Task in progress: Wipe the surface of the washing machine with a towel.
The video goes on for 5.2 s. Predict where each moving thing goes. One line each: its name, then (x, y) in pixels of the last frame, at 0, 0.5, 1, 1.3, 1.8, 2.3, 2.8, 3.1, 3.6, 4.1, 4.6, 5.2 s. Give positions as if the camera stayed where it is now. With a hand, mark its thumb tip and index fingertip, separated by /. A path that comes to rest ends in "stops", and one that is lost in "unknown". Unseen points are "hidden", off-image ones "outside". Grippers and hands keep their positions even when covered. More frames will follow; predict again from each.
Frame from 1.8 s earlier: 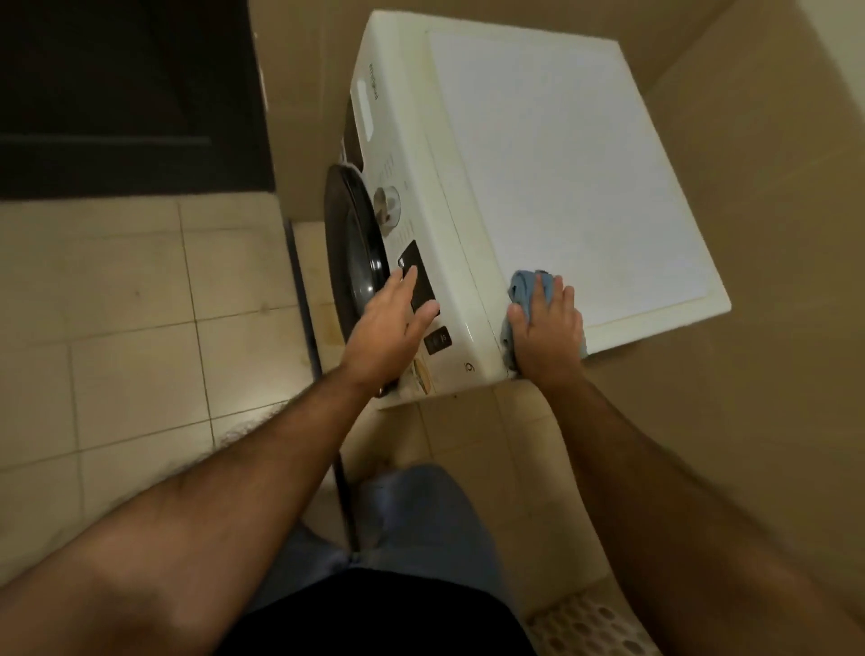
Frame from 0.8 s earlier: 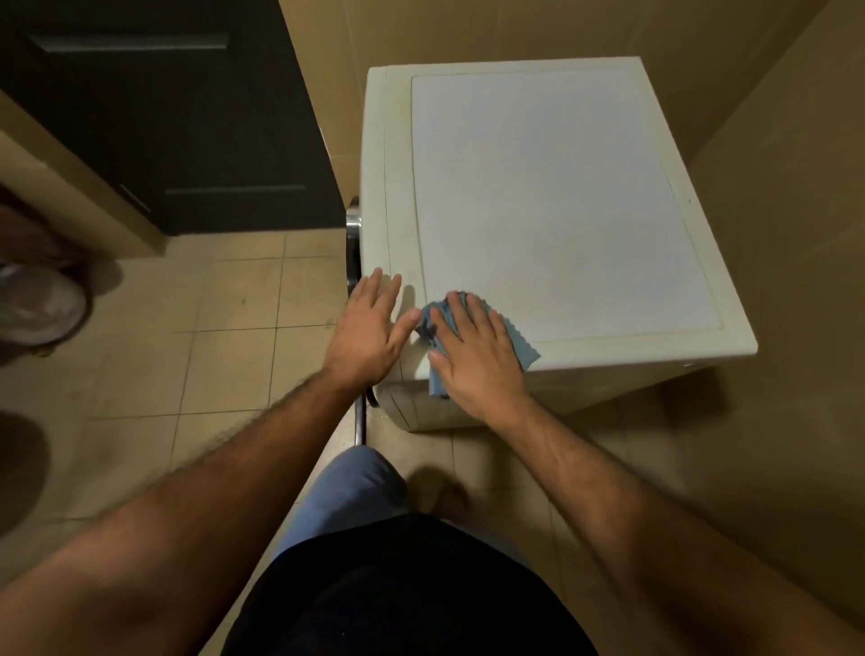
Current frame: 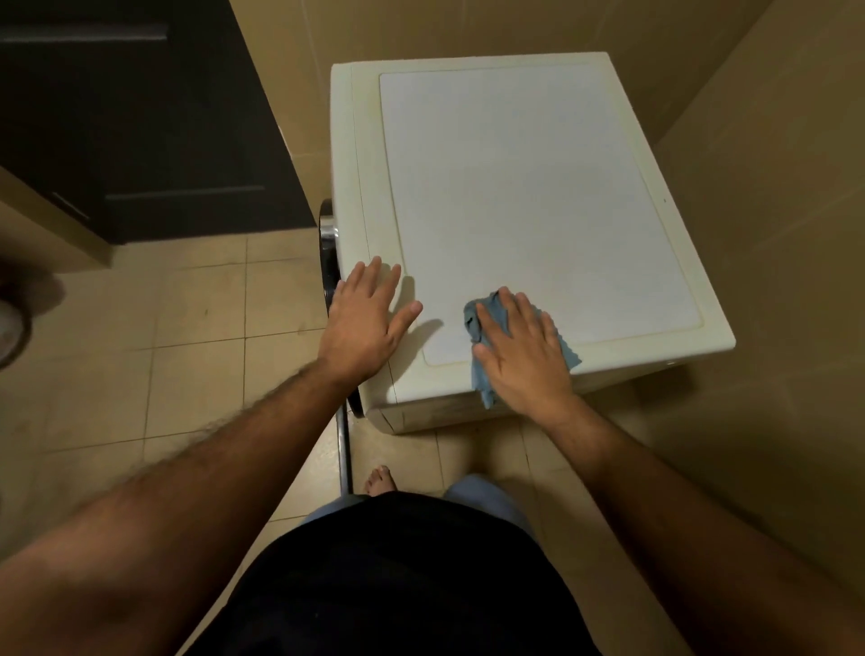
blue cloth towel: (510, 345) (540, 336) (579, 330) (581, 308) (644, 297) (685, 300) (694, 291) (658, 225) (658, 251) (620, 206) (602, 204) (554, 204)
left hand: (415, 302)/(393, 261) (462, 273)/(435, 238) (481, 275)/(449, 242) (520, 270)/(488, 237) (569, 274)/(533, 242) (607, 272)/(569, 240) (619, 256)/(578, 227) (623, 243)/(580, 216) (595, 230)/(553, 207) (550, 221)/(511, 198) (515, 217)/(474, 198) (445, 203)/(414, 179)
right hand: (480, 341)/(485, 302) (512, 339)/(513, 298) (555, 334)/(551, 295) (548, 301)/(563, 261) (616, 286)/(634, 254) (671, 290)/(675, 257) (674, 285)/(685, 245) (645, 218)/(652, 186) (638, 249)/(643, 209) (589, 186)/(603, 162) (573, 187)/(588, 161) (528, 186)/(544, 165)

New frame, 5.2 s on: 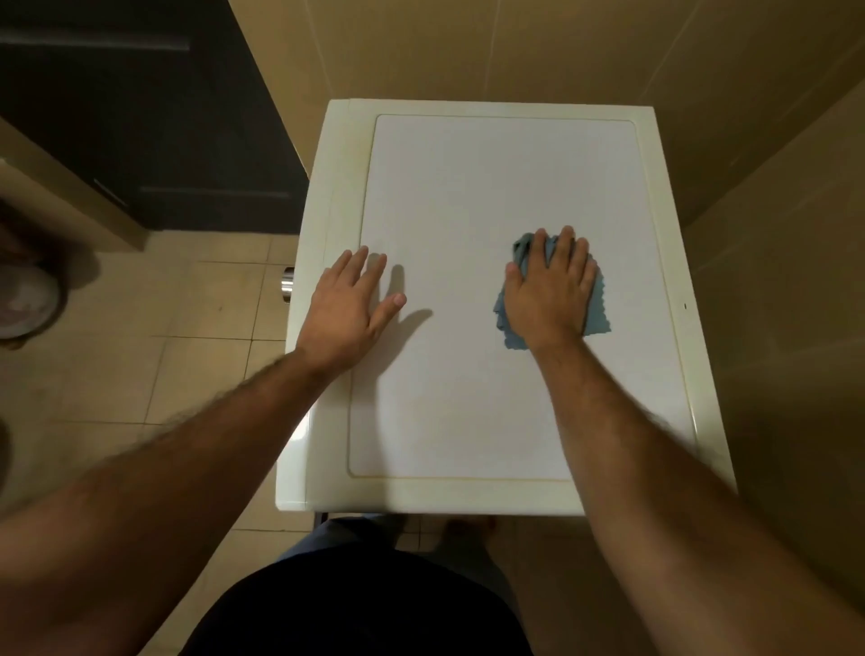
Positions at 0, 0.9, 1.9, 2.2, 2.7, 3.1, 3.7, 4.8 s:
blue cloth towel: (547, 291) (535, 315) (425, 284) (427, 319) (395, 318) (400, 233) (401, 234) (406, 165)
left hand: (399, 292)/(378, 252) (366, 277)/(348, 237) (338, 272)/(321, 238) (337, 271)/(326, 234) (330, 240)/(329, 210) (324, 224)/(322, 196) (338, 197)/(330, 165) (334, 137)/(324, 118)
right hand: (518, 268)/(544, 243) (506, 293)/(531, 262) (388, 266)/(412, 231) (390, 294)/(411, 260) (359, 297)/(380, 258) (367, 215)/(384, 183) (365, 214)/(381, 182) (371, 141)/(384, 115)

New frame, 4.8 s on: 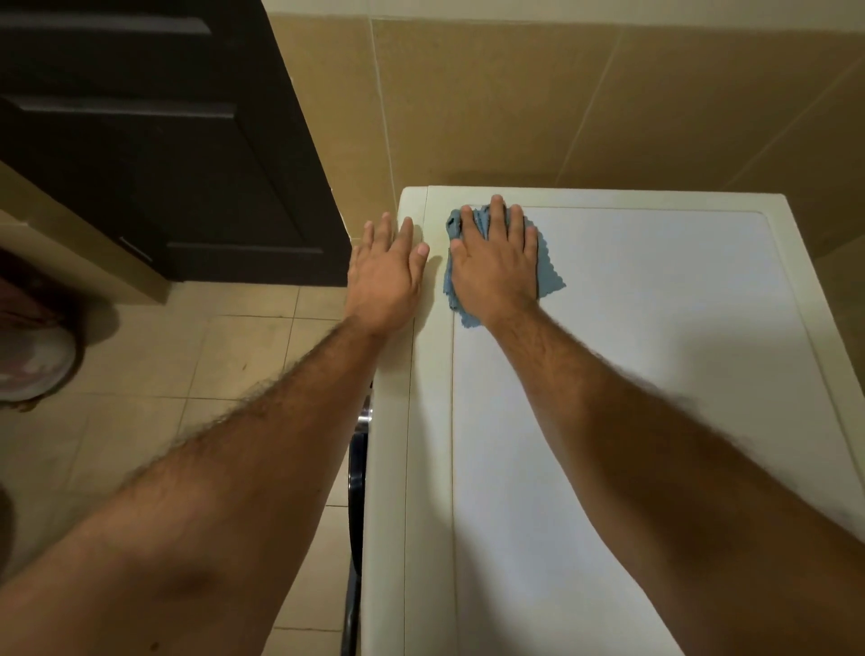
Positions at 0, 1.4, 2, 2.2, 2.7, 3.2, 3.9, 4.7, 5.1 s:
blue cloth towel: (496, 264) (589, 212) (692, 214) (733, 216) (758, 228) (775, 286) (762, 297) (787, 330) (801, 380)
left hand: (420, 242)/(404, 214) (525, 225)/(510, 195) (622, 218)/(594, 184) (643, 216)/(615, 181) (666, 226)/(635, 188) (691, 237)/(656, 198) (661, 256)/(624, 214) (665, 286)/(630, 244) (637, 296)/(603, 252)
right hand: (457, 239)/(470, 206) (561, 171)/(566, 184) (668, 175)/(667, 189) (715, 175)/(712, 196) (739, 230)/(762, 189) (761, 254)/(767, 221) (742, 269)/(755, 231) (771, 307)/(793, 269) (746, 357)/(773, 310)

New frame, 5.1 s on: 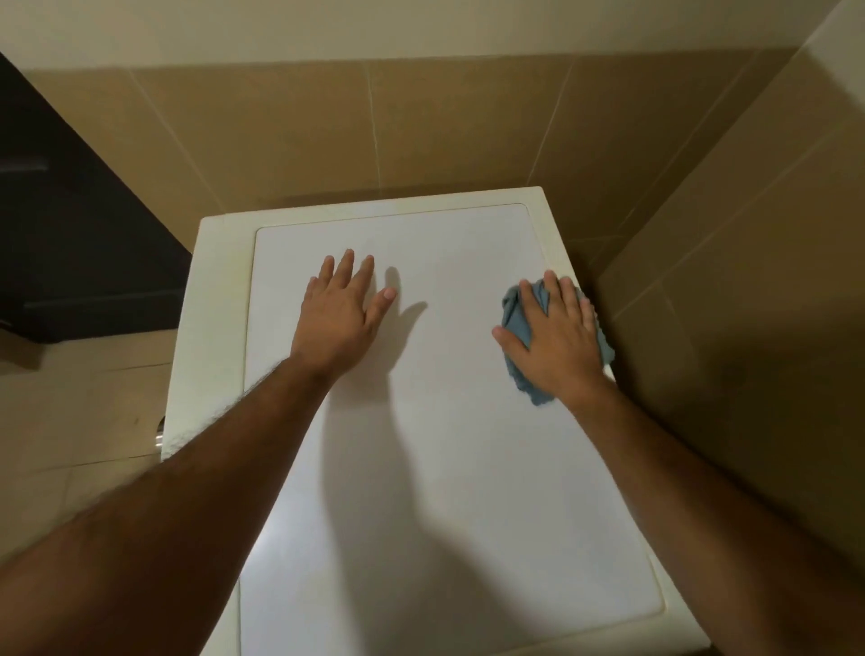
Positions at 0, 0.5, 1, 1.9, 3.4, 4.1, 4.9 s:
blue cloth towel: (549, 338) (511, 359) (390, 386) (522, 409) (313, 566) (2, 512) outside
left hand: (387, 288)/(367, 254) (334, 290)/(315, 259) (274, 306)/(262, 271) (328, 368)/(310, 330) (145, 583)/(165, 545) outside outside
right hand: (500, 325)/(528, 283) (471, 341)/(488, 304) (348, 376)/(362, 333) (482, 391)/(496, 346) (308, 528)/(286, 494) outside outside

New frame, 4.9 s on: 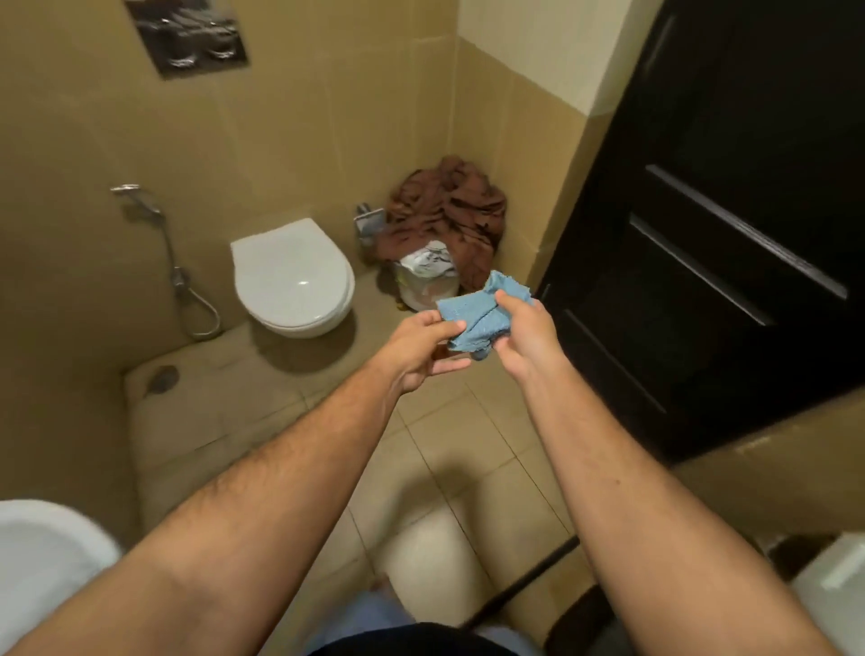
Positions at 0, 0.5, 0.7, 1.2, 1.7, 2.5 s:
blue cloth towel: (480, 317) (283, 247) (209, 247) outside outside outside
left hand: (466, 327)/(466, 320) (264, 260)/(266, 247) (191, 265)/(190, 251) outside outside outside
right hand: (493, 297)/(495, 293) (303, 235)/(305, 228) (236, 232)/(232, 228) outside outside outside

